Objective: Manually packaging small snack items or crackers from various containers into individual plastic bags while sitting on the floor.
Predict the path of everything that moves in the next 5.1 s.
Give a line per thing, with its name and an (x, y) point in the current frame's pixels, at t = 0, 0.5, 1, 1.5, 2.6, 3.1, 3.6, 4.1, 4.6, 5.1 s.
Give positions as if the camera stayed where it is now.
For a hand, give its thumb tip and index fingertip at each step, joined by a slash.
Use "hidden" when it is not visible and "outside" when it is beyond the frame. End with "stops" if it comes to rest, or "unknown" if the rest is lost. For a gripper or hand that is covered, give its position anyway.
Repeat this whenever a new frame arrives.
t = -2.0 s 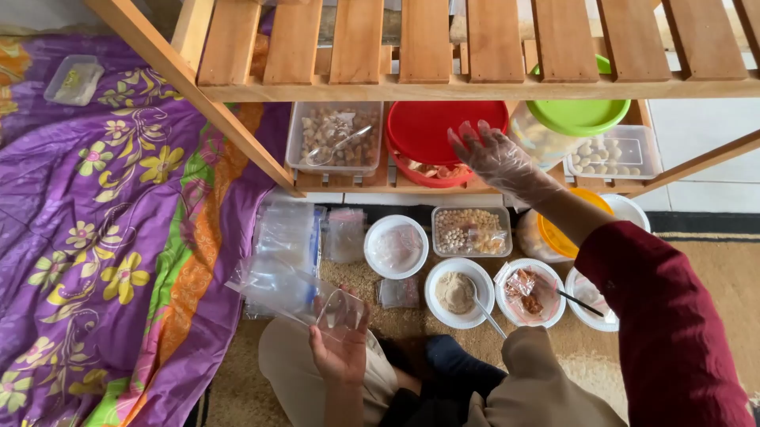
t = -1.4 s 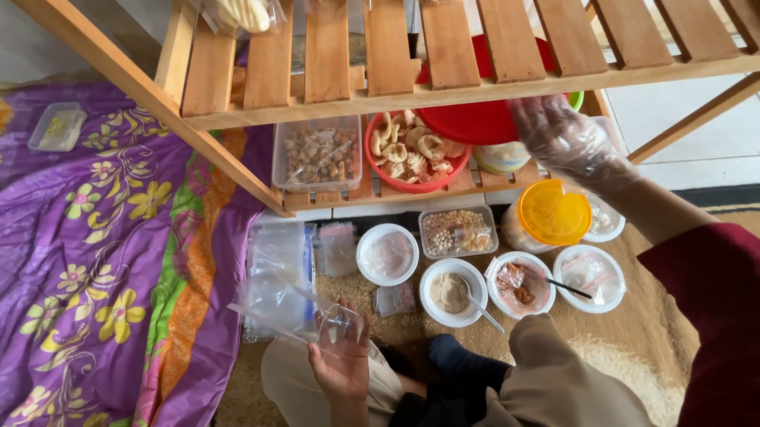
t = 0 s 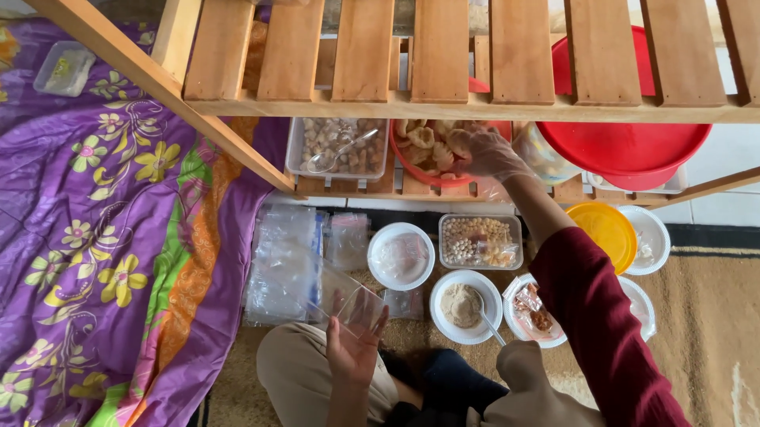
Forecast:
clear plastic bag: (332, 294) (336, 283) (333, 293) (311, 239) (385, 270) (429, 321) (448, 322) (443, 314) (390, 311) (386, 307)
pale shell-shaped cracker: hidden hidden hidden (399, 250) (405, 310) (435, 326) (407, 321) (391, 312) (350, 299) (339, 305)
left hand: (332, 316)/(337, 291) (343, 313)/(349, 286) (331, 310)/(337, 286) (323, 274)/(336, 238) (437, 330)/(419, 272) (350, 296)/(362, 249) (369, 305)/(392, 269) (358, 296)/(374, 265) (319, 366)/(356, 267) (324, 352)/(323, 257)
right hand: (451, 168)/(446, 141) (412, 129)/(429, 146) (445, 134)/(439, 124) (404, 267)/(392, 259) (427, 346)/(407, 323) (486, 361)/(464, 341) (436, 340)/(414, 324) (434, 334)/(400, 322) (415, 375)/(376, 367) (466, 341)/(436, 360)

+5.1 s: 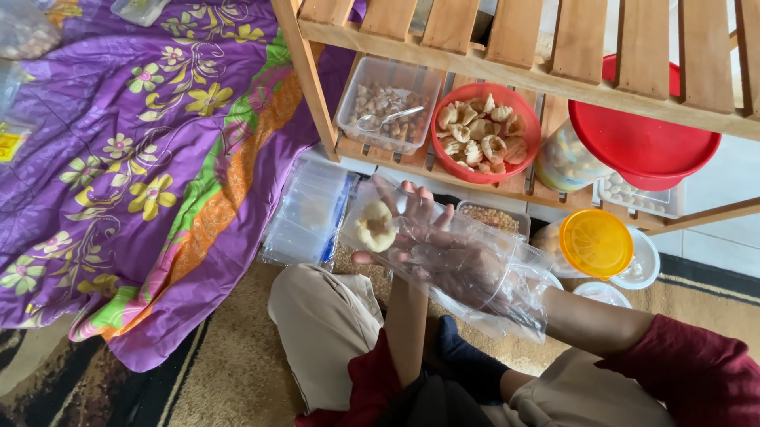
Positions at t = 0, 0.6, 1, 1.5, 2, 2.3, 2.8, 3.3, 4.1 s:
clear plastic bag: (416, 235) (386, 225) (379, 215) (275, 203) (262, 205) (259, 204) (262, 203) (268, 204) (273, 203)
large red lid: (644, 122) (644, 122) (644, 122) (641, 123) (499, 101) (487, 106) (484, 119) (484, 126) (491, 121)
pale shell-shaped cracker: (375, 225) (343, 204) (347, 196) (255, 188) (247, 199) (248, 196) (251, 193) (254, 193) (263, 192)
left hand: (351, 265)/(373, 179) (324, 258)/(350, 176) (380, 267)/(392, 198) (275, 243)/(293, 198) (268, 245)/(283, 203) (270, 244)/(285, 203) (273, 241)/(288, 201) (278, 238)/(292, 199) (285, 239)/(300, 200)
right hand: (477, 283)/(447, 295) (432, 288)/(426, 224) (457, 261)/(432, 234) (620, 171)/(610, 137) (483, 133)/(492, 129) (484, 130)/(482, 127) (467, 165)/(469, 164) (455, 175)/(458, 152) (630, 150)/(589, 110)

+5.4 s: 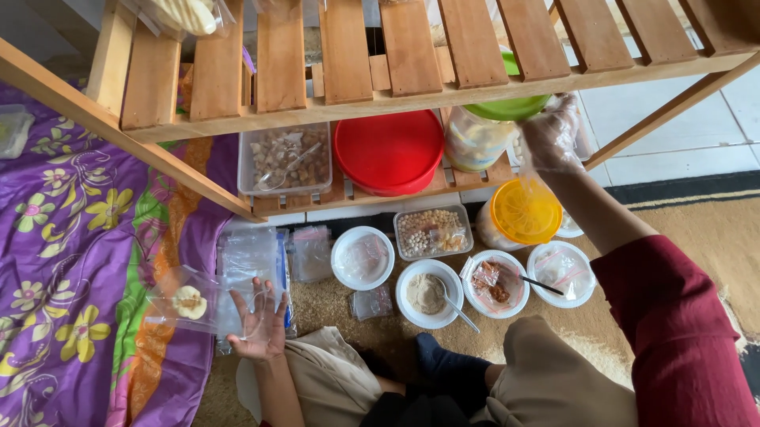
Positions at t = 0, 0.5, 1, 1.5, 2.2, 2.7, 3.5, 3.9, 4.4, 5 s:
clear plastic bag: (204, 302) (204, 305) (202, 304) (205, 301) (209, 302) (299, 290) (340, 275) (340, 274) (357, 238) (378, 235)
green lid: (508, 97) (499, 98) (499, 102) (502, 101) (524, 94) (394, 146) (384, 143) stops
pale shell-shaped cracker: (189, 301) (187, 301) (189, 298) (191, 297) (190, 297) (272, 279) (322, 260) (323, 263) (334, 231) (343, 226)
left hand: (230, 338)/(231, 291) (229, 337)/(231, 289) (229, 335)/(231, 288) (230, 335)/(234, 288) (231, 335)/(233, 288) (297, 328)/(311, 273) (333, 318)/(364, 264) (337, 322)/(364, 264) (355, 253)/(372, 220) (398, 257)/(404, 228)
right hand: (553, 97)/(559, 98) (535, 78)/(538, 83) (543, 73)/(538, 67) (548, 79)/(541, 80) (543, 120)/(547, 110) (407, 180)/(418, 170) (491, 91)/(494, 71) (497, 91)/(509, 82) (436, 239)/(423, 228) (417, 280)/(403, 259)

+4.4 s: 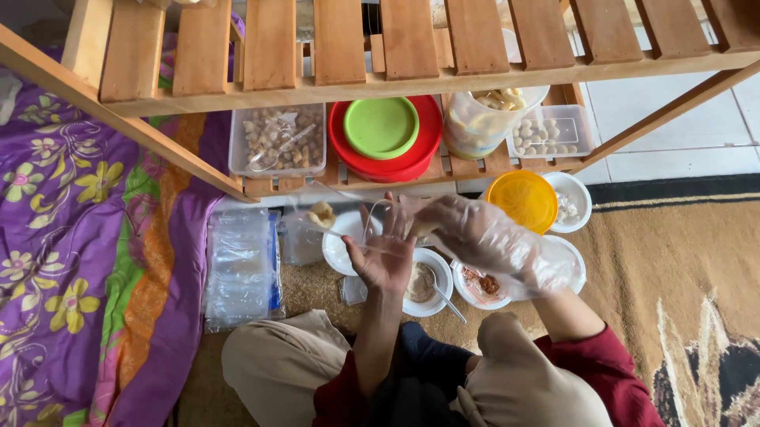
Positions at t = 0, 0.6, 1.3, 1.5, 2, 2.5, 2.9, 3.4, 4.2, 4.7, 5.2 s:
clear plastic bag: (344, 223) (366, 220) (402, 237) (418, 242) (419, 244) (411, 247) (388, 238) (288, 274) (268, 276) (264, 277) (265, 294)
green lid: (381, 126) (381, 126) (381, 126) (381, 126) (381, 126) (381, 126) (381, 126) (379, 125) (494, 80) (496, 82) (517, 90)
pale shell-shaped cracker: (321, 215) (331, 210) (361, 233) (366, 238) (361, 242) (358, 243) (347, 249) (268, 286) (262, 282) (259, 284) (269, 298)
curved pale cracker: hidden (392, 232) (396, 258) (381, 259) (371, 261) (354, 259) (359, 254) (274, 290) (267, 287) (265, 289) (276, 305)
left hand: (341, 238)/(361, 205) (385, 244)/(393, 215) (338, 228)/(341, 198) (347, 235)/(349, 203) (348, 240)/(348, 207) (333, 231)/(354, 220) (319, 234)/(330, 234) (238, 278)/(252, 273) (228, 278)/(245, 271) (231, 284)/(247, 263) (254, 282)/(270, 277)
right hand: (422, 228)/(410, 216) (400, 269)/(387, 248) (414, 285)/(377, 250) (404, 282)/(373, 254) (397, 263)/(382, 254) (391, 255)/(366, 256) (406, 249)/(376, 251) (396, 156)/(399, 154) (500, 129)/(511, 118) (479, 96)/(476, 60) (503, 139)/(505, 102)

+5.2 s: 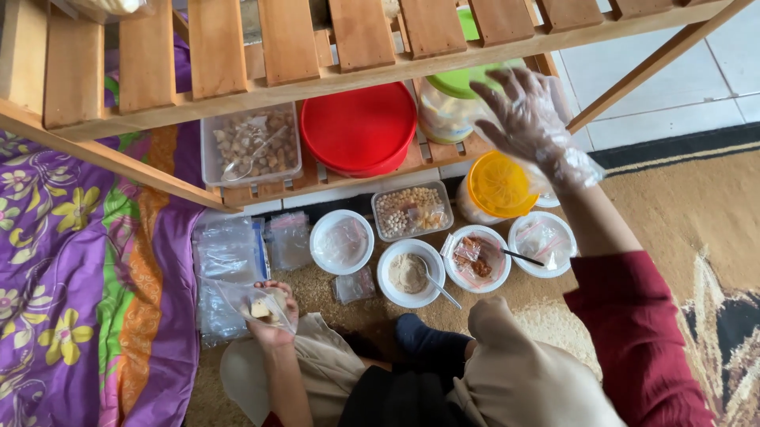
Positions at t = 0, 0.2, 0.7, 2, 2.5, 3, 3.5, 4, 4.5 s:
clear plastic bag: (255, 305) (261, 301) (263, 304) (285, 297) (284, 293) (290, 305) (309, 288) (346, 257) (358, 254)
yellow-orange lid: (502, 184) (502, 184) (502, 178) (463, 67) (459, 65) (466, 72) stops
pale shell-shaped cracker: (260, 308) (267, 304) (268, 308) (285, 295) (285, 292) (287, 305) (303, 296) (332, 271) (325, 273)
curved pale cracker: (268, 314) (275, 310) (277, 313) (292, 298) (292, 295) (294, 309) (314, 294) (340, 273) (335, 271)
left hand: (243, 295)/(258, 287) (252, 293)/(264, 283) (251, 297)/(264, 282) (259, 293)/(273, 282) (262, 291)/(278, 281) (266, 297)/(278, 281) (274, 288)/(288, 282) (302, 267)/(314, 260) (290, 279)/(302, 268)
right hand: (474, 120)/(471, 83) (506, 212)/(481, 175) (513, 204)/(485, 183) (472, 72)/(467, 56) (463, 111)/(464, 54) (479, 197)/(475, 181) (467, 186)/(469, 182) (458, 189)/(449, 185) (409, 244)/(389, 226)

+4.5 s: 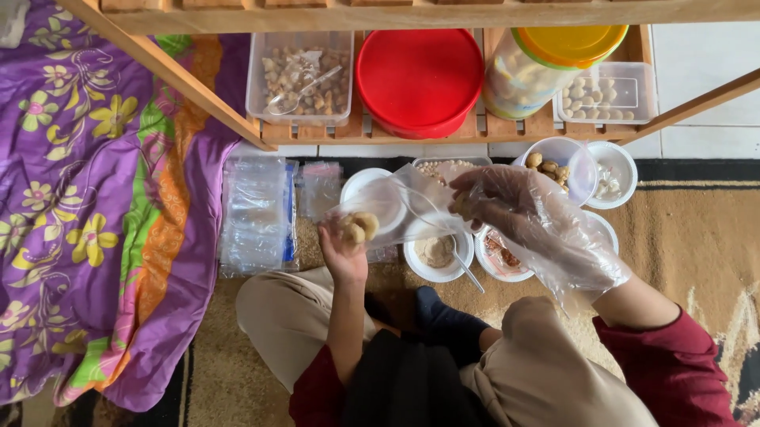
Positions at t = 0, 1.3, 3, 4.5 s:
clear plastic bag: (392, 213) (415, 224) (382, 233) (388, 240)
pale shell-shaped cracker: (355, 227) (374, 224) (360, 247) (361, 249)
curved pale cracker: (366, 227) (374, 234) (370, 251) (372, 254)
round brown snack: (463, 204) (416, 231) (353, 244) (355, 242)
left hand: (319, 225)/(333, 217) (335, 218)/(345, 205) (341, 234)/(353, 232) (336, 229)/(352, 231)
right hand: (470, 210)/(451, 186) (432, 232)/(395, 210) (527, 183)/(498, 173) (540, 172)/(537, 171)

